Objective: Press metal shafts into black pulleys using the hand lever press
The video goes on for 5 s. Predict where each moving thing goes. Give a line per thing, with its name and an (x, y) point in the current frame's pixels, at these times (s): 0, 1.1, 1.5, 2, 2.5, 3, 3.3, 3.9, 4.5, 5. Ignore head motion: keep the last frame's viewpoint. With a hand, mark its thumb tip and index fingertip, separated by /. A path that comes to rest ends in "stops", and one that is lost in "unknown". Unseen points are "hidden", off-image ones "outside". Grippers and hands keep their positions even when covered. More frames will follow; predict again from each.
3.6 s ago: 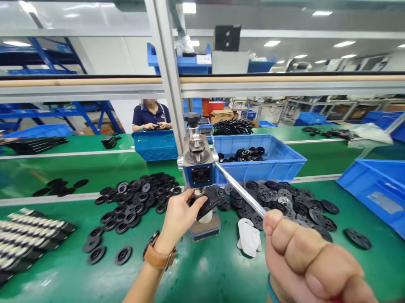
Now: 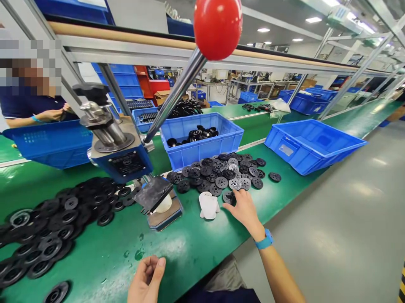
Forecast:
white wiping cloth: (208, 205) (207, 205) (196, 228) (178, 235) (169, 242) (186, 231) (176, 250) (174, 255) (187, 239) (231, 207)
black pulley: (229, 199) (180, 246) (174, 244) (173, 251) (170, 252) (171, 252) (170, 252) (173, 251) (180, 242) (195, 220)
right hand: (225, 203)/(231, 194) (205, 213)/(207, 200) (196, 228)/(198, 227) (179, 237)/(180, 238) (172, 249)/(167, 245) (185, 230)/(184, 224) (176, 245)/(176, 254) (175, 257)/(176, 262) (184, 237)/(188, 247) (227, 202)/(227, 206)

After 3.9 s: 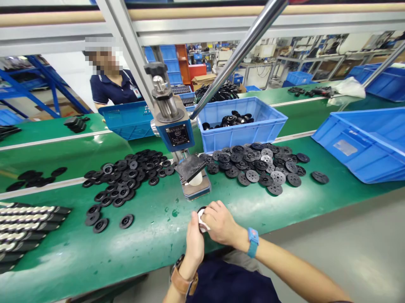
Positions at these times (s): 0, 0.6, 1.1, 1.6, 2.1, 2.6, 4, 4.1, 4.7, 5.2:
white wiping cloth: (202, 220) (212, 212) (256, 197) (267, 184) (272, 194) (263, 207) (236, 211) (223, 218) (239, 205) (219, 212)
black pulley: (202, 216) (209, 211) (223, 197) stops
black pulley: hidden hidden hidden hidden (261, 187) (251, 199) (223, 213) (222, 214) (219, 211) (215, 212)
left hand: (195, 212)/(206, 215) (207, 218)/(208, 205) (217, 187)/(222, 194) (217, 196)/(209, 193) (235, 202)/(232, 198) (247, 197)/(248, 193) (217, 211)/(221, 212) (219, 213)/(222, 213) (213, 214)/(216, 219) (219, 218)/(216, 207)
right hand: (202, 222)/(202, 226) (211, 209)/(213, 219) (255, 191)/(254, 194) (265, 182)/(269, 181) (267, 187)/(267, 190) (258, 200)/(259, 203) (234, 206)/(236, 201) (223, 214)/(225, 214) (238, 196)/(238, 205) (221, 206)/(221, 217)

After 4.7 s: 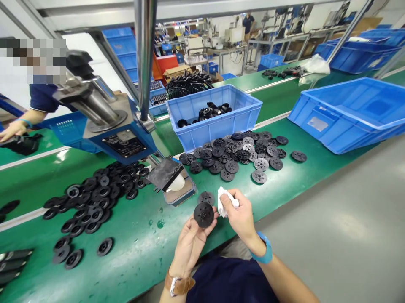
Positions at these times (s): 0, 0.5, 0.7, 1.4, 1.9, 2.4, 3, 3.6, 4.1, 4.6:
white wiping cloth: (225, 201) (208, 212) (206, 216) (208, 223) (220, 225) (202, 227) (198, 239) (245, 197) (258, 181) (243, 185)
black pulley: (204, 215) (202, 215) (200, 217) (202, 225) (203, 221) (202, 220) (197, 223) (207, 190) (206, 184) (208, 184)
black pulley: (259, 177) (259, 177) (259, 177) (259, 177) (259, 177) (259, 177) (259, 177) (259, 177) (258, 174) (240, 180)
left hand: (197, 220)/(202, 223) (206, 221)/(203, 208) (203, 224)/(199, 211) (207, 234)/(201, 219) (198, 224)/(203, 226) (195, 225)/(198, 232) (193, 227)/(194, 234) (209, 192)/(203, 180) (211, 193)/(209, 180) (211, 180)/(207, 169)
right hand: (221, 195)/(223, 202) (206, 207)/(208, 219) (203, 212)/(204, 223) (205, 215)/(206, 231) (215, 217)/(218, 224) (202, 234)/(194, 228) (199, 231)/(191, 222) (243, 192)/(239, 190) (250, 176)/(263, 176) (237, 183)/(247, 174)

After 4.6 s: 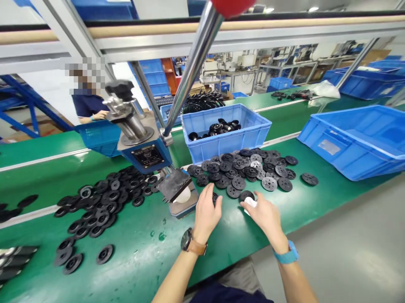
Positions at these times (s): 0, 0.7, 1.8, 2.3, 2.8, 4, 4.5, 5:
white wiping cloth: (250, 204) (258, 206) (228, 230) (211, 232) (227, 232) (216, 241) (241, 223) (227, 232)
black pulley: hidden (211, 168) (211, 224) (205, 231) (204, 227) (211, 242) (221, 234) (223, 237)
left hand: (218, 195)/(214, 183) (217, 170)/(211, 164) (209, 232)/(211, 212) (205, 235)/(212, 227) (195, 228)/(202, 228) (210, 242)/(212, 243) (214, 234)/(215, 239) (221, 237)/(217, 241)
right hand: (244, 201)/(255, 193) (257, 196)/(256, 195) (225, 219)/(223, 218) (210, 232)/(202, 227) (224, 230)/(218, 226) (213, 238)/(206, 228) (236, 214)/(234, 202) (222, 232)/(219, 212)

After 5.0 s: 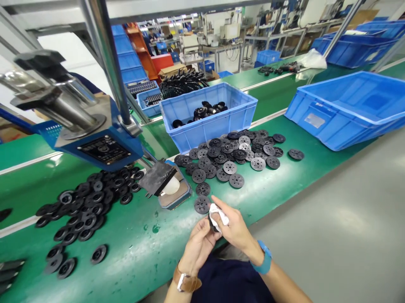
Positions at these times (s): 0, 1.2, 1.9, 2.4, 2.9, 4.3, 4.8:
white wiping cloth: (218, 215) (246, 196) (249, 197) (227, 208) (224, 204) (221, 216) (216, 215)
black pulley: (213, 221) (224, 193) stops
black pulley: hidden (190, 162) (199, 166) (216, 206) (212, 210) (211, 213) (208, 218)
left hand: (211, 222)/(208, 225) (194, 169)/(198, 160) (202, 172)/(197, 162) (219, 211)/(216, 189) (214, 216)/(210, 197) (217, 223)/(211, 201) (218, 231)/(213, 206)
right hand: (213, 216)/(209, 198) (245, 189)/(244, 184) (249, 188)/(248, 186) (222, 199)/(221, 196) (222, 197)/(221, 185) (215, 208)/(212, 194) (208, 217)/(203, 203)

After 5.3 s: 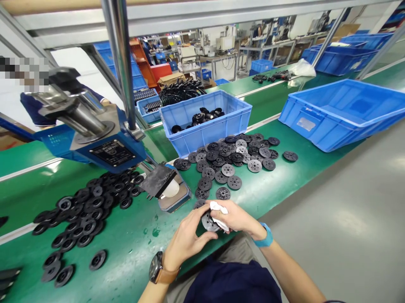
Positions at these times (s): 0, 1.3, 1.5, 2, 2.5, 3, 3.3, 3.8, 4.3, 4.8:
white wiping cloth: (219, 215) (226, 207) (220, 221) (213, 222) (214, 217) (225, 205) (205, 221) (211, 217) (246, 194) (250, 196)
black pulley: (210, 221) (204, 222) (204, 220) (202, 221) (206, 223) (199, 222) (200, 225) (202, 219) (202, 185) (215, 167)
left hand: (217, 234)/(212, 205) (210, 232)/(201, 211) (211, 231)/(201, 210) (213, 238)/(204, 211) (213, 233)/(207, 209) (188, 218)/(204, 214) (195, 217)/(205, 217) (197, 212)/(205, 212) (206, 186)/(198, 174) (221, 169)/(217, 158)
right hand: (208, 212)/(205, 212) (219, 198)/(213, 200) (213, 207)/(208, 203) (204, 227)/(204, 217) (205, 213)/(212, 222) (224, 191)/(215, 191) (197, 217)/(193, 211) (205, 209)/(199, 201) (244, 185)/(240, 183) (249, 185)/(244, 184)

